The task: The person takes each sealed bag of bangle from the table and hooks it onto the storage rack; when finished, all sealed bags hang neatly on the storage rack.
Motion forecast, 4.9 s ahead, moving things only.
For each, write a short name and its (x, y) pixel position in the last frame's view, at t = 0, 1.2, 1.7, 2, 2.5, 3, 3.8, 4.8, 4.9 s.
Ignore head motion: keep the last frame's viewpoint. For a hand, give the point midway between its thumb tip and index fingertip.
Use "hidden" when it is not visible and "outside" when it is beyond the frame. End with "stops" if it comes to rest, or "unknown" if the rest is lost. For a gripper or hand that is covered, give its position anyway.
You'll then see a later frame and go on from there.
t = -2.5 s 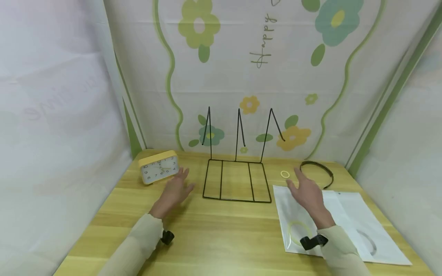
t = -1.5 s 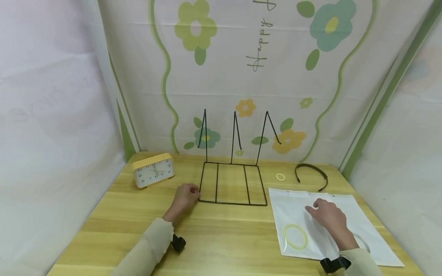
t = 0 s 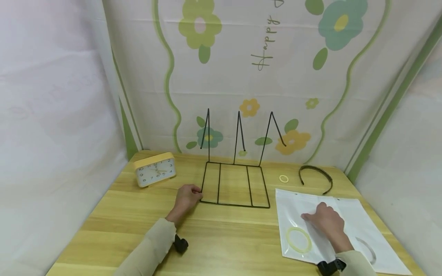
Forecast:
sealed bag with yellow bangle: (303, 224) (304, 224) (304, 225) (304, 221) (301, 215) (290, 207) (250, 192) (212, 184) (210, 182)
right hand: (313, 217) (319, 204) (318, 207) (319, 207) (315, 199) (306, 193) (264, 182) (225, 169) (223, 168)

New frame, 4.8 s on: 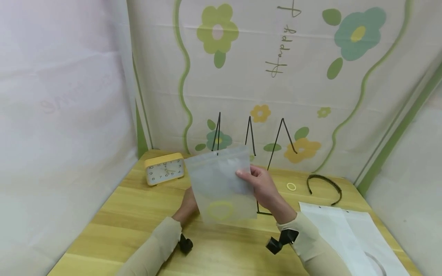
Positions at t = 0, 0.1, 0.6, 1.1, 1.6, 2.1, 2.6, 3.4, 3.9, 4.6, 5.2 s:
sealed bag with yellow bangle: (222, 186) (220, 185) (217, 180) (219, 176) (221, 167) (222, 164) (220, 159) (221, 151) (222, 147) (221, 144) (222, 142)
right hand: (236, 173) (234, 171) (231, 168) (232, 165) (234, 157) (238, 156) (233, 150) (231, 138) (232, 137) stops

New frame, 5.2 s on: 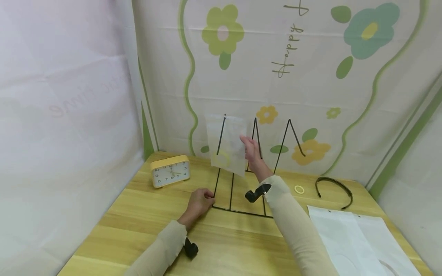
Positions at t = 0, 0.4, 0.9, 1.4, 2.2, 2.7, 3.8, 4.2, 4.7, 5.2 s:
sealed bag with white bangle: (341, 242) (341, 242) (341, 242) (341, 242) (341, 242) (341, 244) (346, 241) (340, 233) (331, 222) (323, 210)
right hand: (241, 137) (247, 152) (277, 175) (317, 194) (362, 226) (358, 234) (366, 224) (360, 219) (356, 215) (347, 204)

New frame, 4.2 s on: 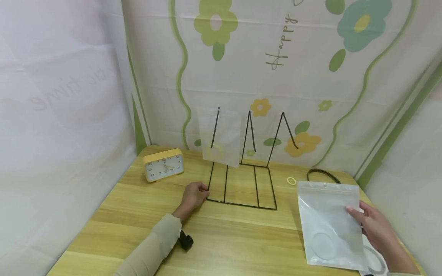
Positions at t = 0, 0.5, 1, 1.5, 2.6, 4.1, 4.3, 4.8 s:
sealed bag with white bangle: (332, 225) (324, 216) (318, 205) (297, 195) (261, 186) (249, 160) (249, 156) (249, 147)
right hand: (349, 209) (345, 205) (337, 195) (311, 184) (276, 168) (266, 144) (266, 141) (264, 134)

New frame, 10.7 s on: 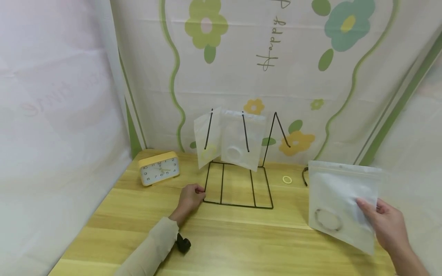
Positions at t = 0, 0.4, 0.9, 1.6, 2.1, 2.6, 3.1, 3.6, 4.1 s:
sealed bag with brown bangle: (343, 203) (330, 194) (309, 187) (288, 179) (281, 176) (279, 168) (278, 162) (275, 155) hidden
right hand: (361, 205) (348, 196) (327, 185) (305, 175) (299, 171) (296, 165) (294, 158) (291, 152) unknown

